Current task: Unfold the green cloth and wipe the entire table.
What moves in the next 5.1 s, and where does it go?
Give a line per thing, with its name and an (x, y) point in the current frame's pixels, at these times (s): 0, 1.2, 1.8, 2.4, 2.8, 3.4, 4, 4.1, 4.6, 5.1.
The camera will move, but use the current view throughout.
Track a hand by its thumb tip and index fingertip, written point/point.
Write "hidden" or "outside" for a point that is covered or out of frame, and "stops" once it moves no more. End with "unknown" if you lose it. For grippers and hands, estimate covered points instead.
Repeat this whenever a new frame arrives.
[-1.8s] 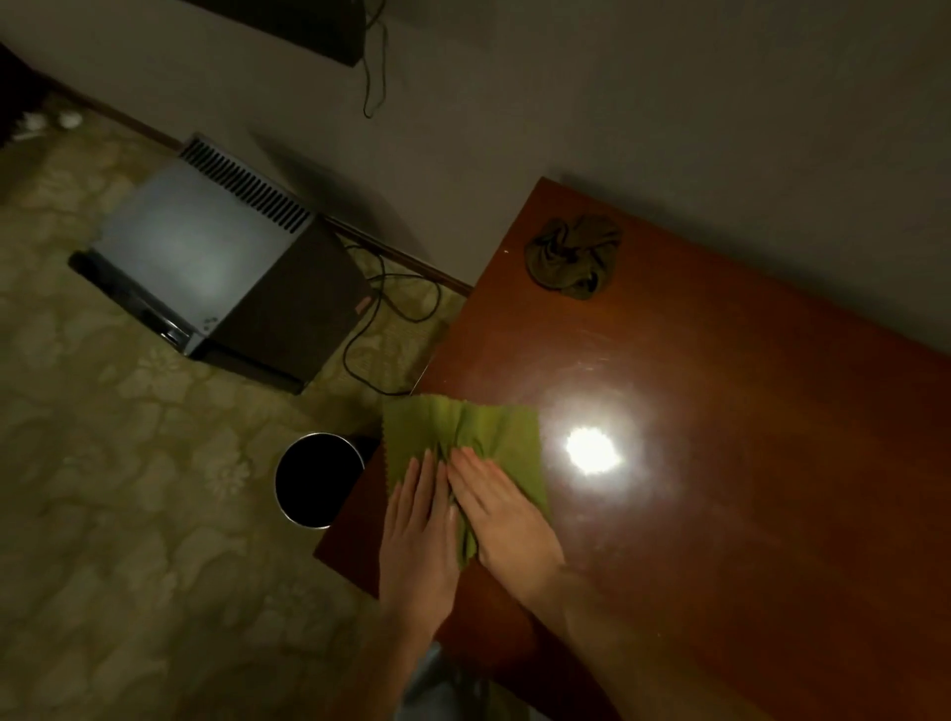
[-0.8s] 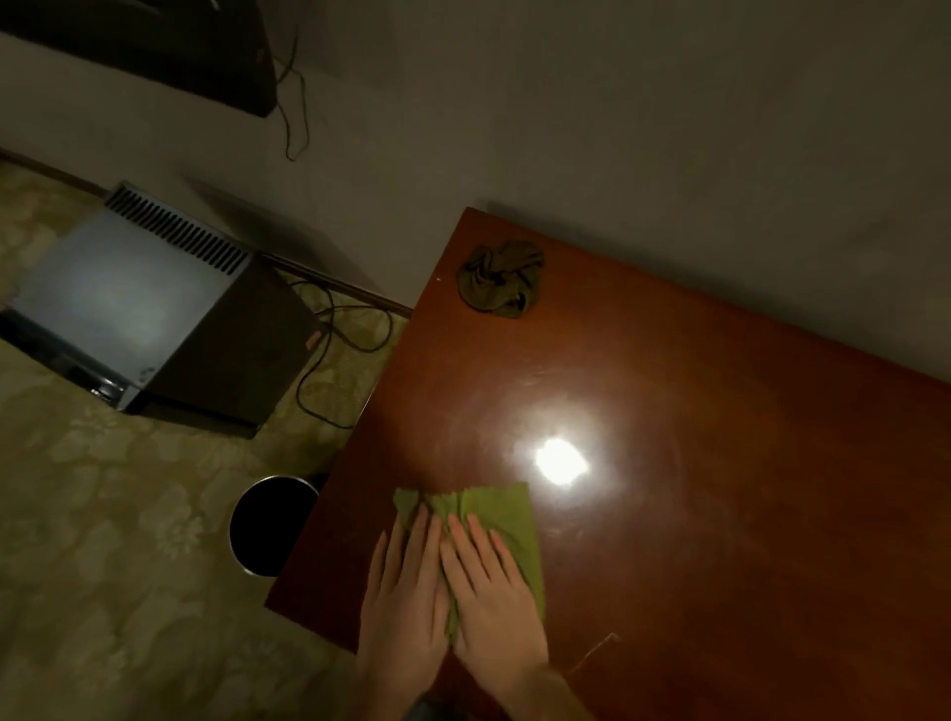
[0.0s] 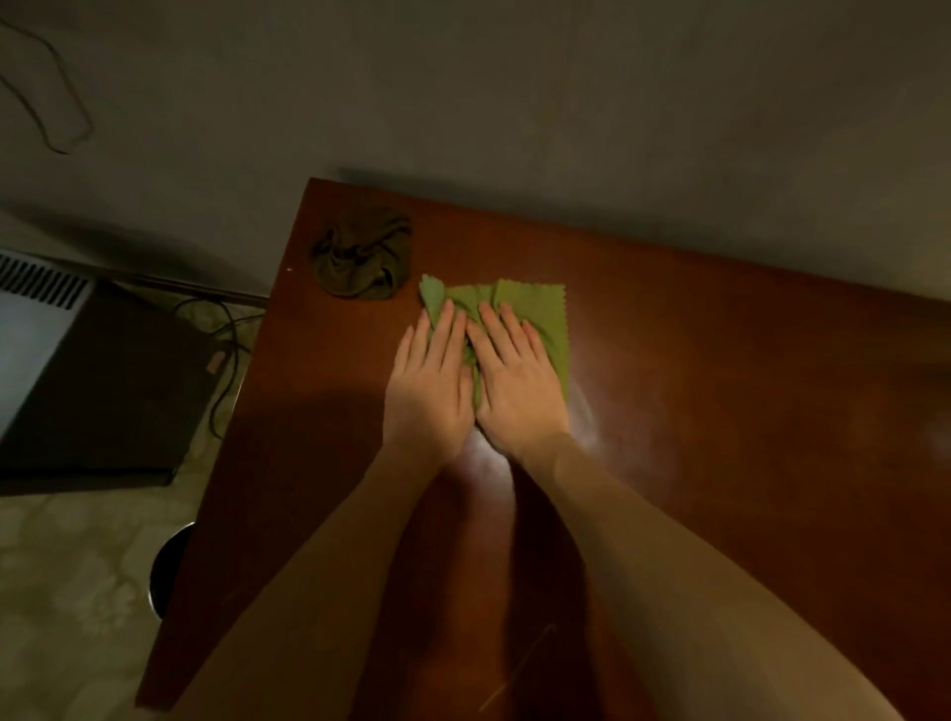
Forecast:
green cloth: (495, 342) (722, 447) (855, 386) outside outside outside outside outside outside outside
left hand: (460, 366)/(452, 322) (687, 455)/(688, 404) (820, 388)/(813, 350) outside (913, 614)/(934, 563) outside outside outside outside outside
right hand: (474, 366)/(475, 321) (692, 461)/(705, 409) (823, 395)/(844, 352) outside (903, 616)/(940, 574) outside outside outside outside outside

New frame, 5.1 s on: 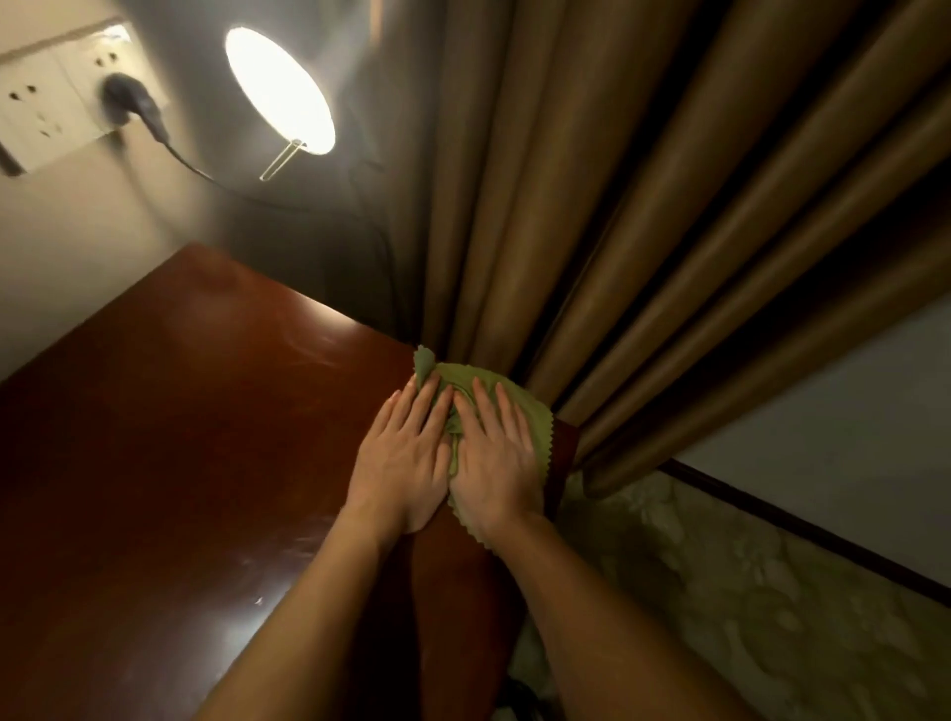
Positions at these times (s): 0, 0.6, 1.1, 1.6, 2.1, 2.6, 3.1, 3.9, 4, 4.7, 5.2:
green cloth: (481, 434) (445, 519) outside (274, 452) (67, 395) (170, 710) outside outside outside outside (4, 605)
left hand: (450, 436)/(447, 388) (399, 531)/(398, 471) outside (211, 469)/(222, 415) (22, 432)/outside outside/(78, 714) outside outside outside outside outside
right hand: (452, 432)/(463, 389) (403, 531)/(418, 469) outside/(291, 715) (228, 478)/(247, 423) (41, 435)/(12, 385) outside/(112, 696) outside outside outside outside outside

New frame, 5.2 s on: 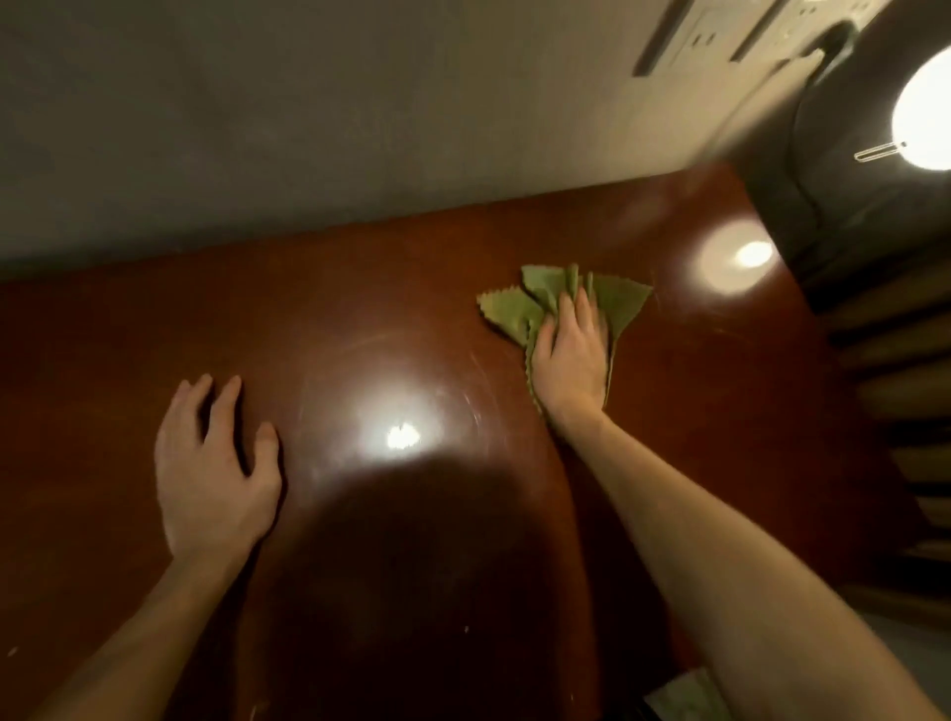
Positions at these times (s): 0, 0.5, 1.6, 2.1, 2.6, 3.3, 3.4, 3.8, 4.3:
green cloth: (565, 321) (522, 346) (427, 420) (283, 305) (288, 625) (89, 321) (70, 372) (181, 689) outside
left hand: (265, 421)/(226, 378) (257, 418)/(221, 377) (31, 553)/outside (40, 551)/outside (40, 550)/outside outside outside outside outside
right hand: (547, 317)/(562, 293) (523, 362)/(496, 330) (409, 420)/(429, 380) (277, 323)/(246, 293) (285, 649)/(258, 587) (66, 345)/(54, 308) (60, 402)/(34, 369) (190, 715)/(135, 665) outside

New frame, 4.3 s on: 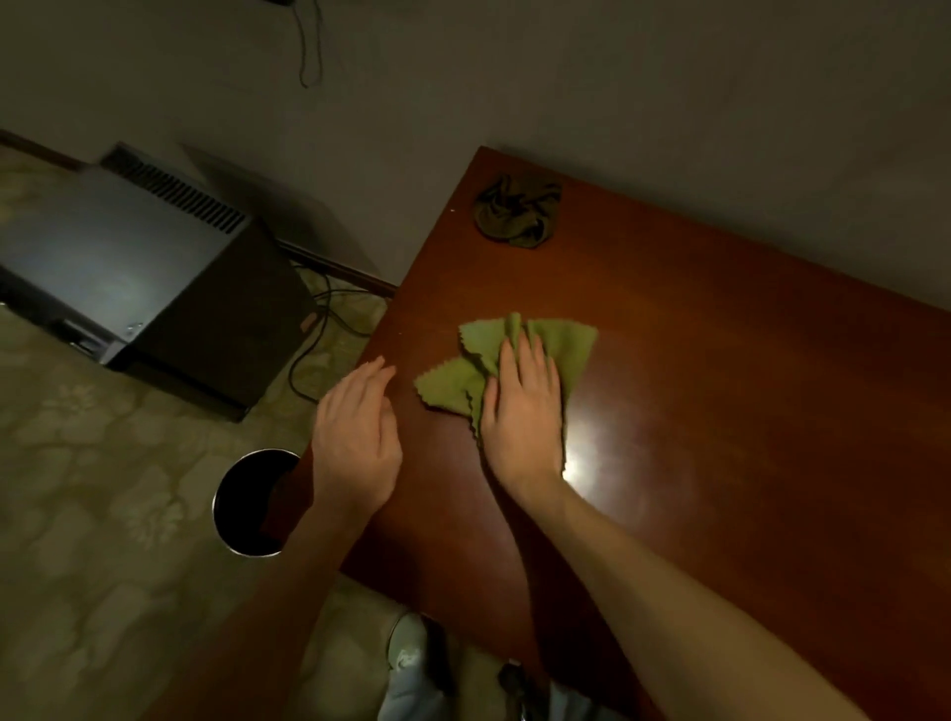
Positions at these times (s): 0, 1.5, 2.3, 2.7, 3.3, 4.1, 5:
green cloth: (508, 375) (449, 330) (437, 247) (373, 401) (451, 294) (400, 514) (571, 457)
left hand: (379, 402)/(385, 369) (337, 397)/(333, 379) (350, 398)/(340, 386) (327, 401)/(317, 380) (353, 436)/(344, 404) (309, 422)/(324, 447) (441, 412)/(441, 425)
right hand: (497, 379)/(507, 340) (440, 335)/(436, 303) (433, 251)/(433, 232) (354, 443)/(335, 403) (434, 298)/(458, 264) (396, 538)/(371, 485) (549, 470)/(560, 420)

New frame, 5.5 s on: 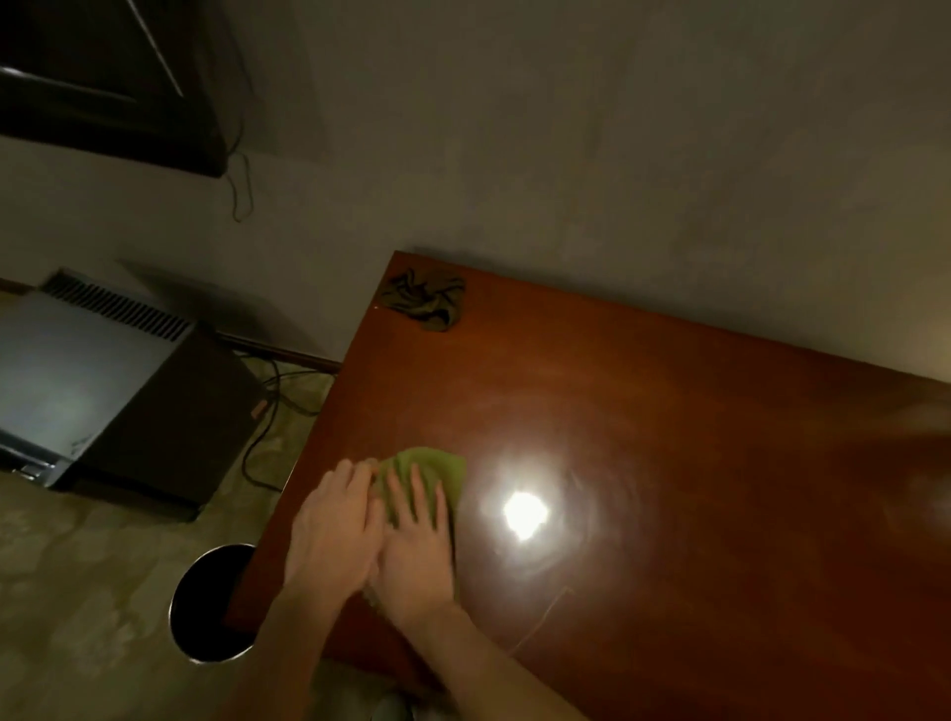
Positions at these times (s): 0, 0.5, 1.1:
green cloth: (413, 498) (428, 454) (393, 472)
left hand: (371, 490)/(373, 474) (414, 463)/(378, 438) (415, 467)/(381, 429)
right hand: (362, 534)/(373, 476) (446, 449)/(453, 404) (432, 465)/(433, 422)

